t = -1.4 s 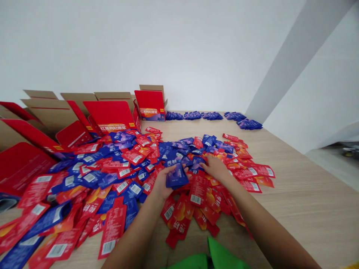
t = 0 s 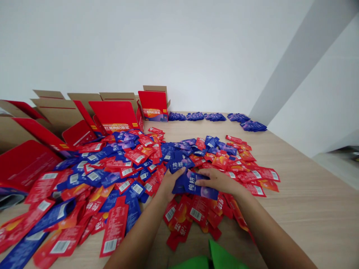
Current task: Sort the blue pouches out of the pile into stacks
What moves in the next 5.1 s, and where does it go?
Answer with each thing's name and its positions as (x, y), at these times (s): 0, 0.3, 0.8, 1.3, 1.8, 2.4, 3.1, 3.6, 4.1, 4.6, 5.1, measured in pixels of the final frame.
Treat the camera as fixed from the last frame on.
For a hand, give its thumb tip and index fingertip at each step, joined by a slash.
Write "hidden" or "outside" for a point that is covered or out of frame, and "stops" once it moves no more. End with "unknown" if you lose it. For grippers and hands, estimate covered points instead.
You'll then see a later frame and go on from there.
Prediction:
stack of blue pouches: (179, 180) (188, 184) (199, 198) (191, 185) (184, 181) (184, 183) (196, 190) (202, 200) (205, 212) (200, 209) (197, 192)
blue pouch: (200, 186) (187, 179) (199, 197) hidden hidden hidden hidden hidden hidden hidden hidden
blue pouch: hidden hidden hidden (187, 152) (195, 153) (196, 172) (198, 184) (202, 200) hidden hidden hidden
left hand: (186, 167)/(183, 161) (190, 170)/(187, 166) (206, 196)/(209, 190) (195, 185)/(200, 173) (190, 178)/(192, 167) (190, 172)/(191, 171) (193, 173)/(200, 177) (204, 186)/(210, 195) (203, 197)/(219, 217) (204, 198)/(215, 209) (197, 187)/(206, 189)
right hand: (196, 180)/(196, 180) (193, 172)/(191, 175) (197, 168)/(200, 176) (191, 167)/(188, 161) (199, 158)/(194, 155) (205, 177)/(201, 176) (200, 196)/(195, 186) (212, 184)/(215, 174) (210, 178)/(201, 184) (209, 179)/(205, 177) (205, 156)/(202, 148)

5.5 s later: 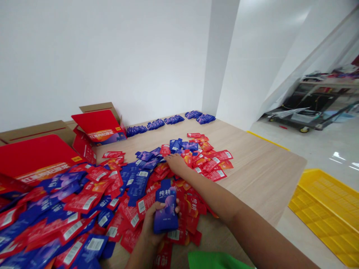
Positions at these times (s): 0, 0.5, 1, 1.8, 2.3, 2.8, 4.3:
stack of blue pouches: (165, 208) (165, 207) (168, 214) (173, 229) (171, 226) (164, 214) (177, 221)
blue pouch: (161, 159) (182, 166) (164, 193) (174, 225) hidden hidden hidden
blue pouch: hidden hidden hidden (151, 164) (151, 164) (151, 165) (183, 214)
left hand: (166, 205)/(174, 196) (166, 197)/(168, 191) unknown
right hand: (168, 161)/(163, 159) (192, 161)/(190, 162) (175, 197)/(176, 207) (169, 194)/(167, 194) (164, 186)/(170, 197) (160, 165)/(155, 165) (173, 183)/(176, 189)

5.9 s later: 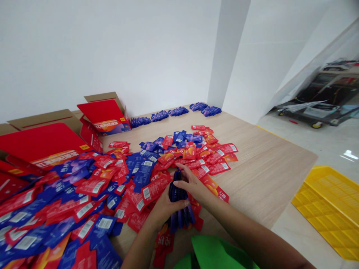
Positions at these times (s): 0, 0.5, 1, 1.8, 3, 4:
stack of blue pouches: (180, 203) (161, 195) (152, 193) (162, 199) (155, 197) (158, 197)
blue pouch: (144, 173) (144, 173) (144, 173) (163, 182) hidden hidden
left hand: (189, 199)/(183, 179) (154, 186)/(165, 179) (142, 185)/(156, 173) (160, 184)/(163, 179) (145, 183)/(157, 177) (148, 184)/(157, 175)
right hand: (174, 184)/(175, 165) (167, 161)/(162, 159) (152, 175)/(146, 171) (165, 174)/(171, 184) (154, 159)/(153, 155) (154, 162)/(155, 160)

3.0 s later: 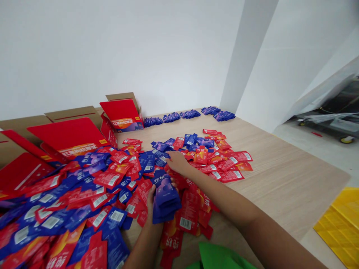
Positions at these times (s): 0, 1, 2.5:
stack of blue pouches: (165, 197) (168, 198) (174, 210)
blue pouch: (162, 161) (162, 163) (179, 202)
left hand: (157, 182)/(169, 177) (159, 184)/(168, 176) (170, 196)/(176, 188)
right hand: (166, 159)/(165, 155) (164, 162)/(166, 161) (171, 191)/(170, 179)

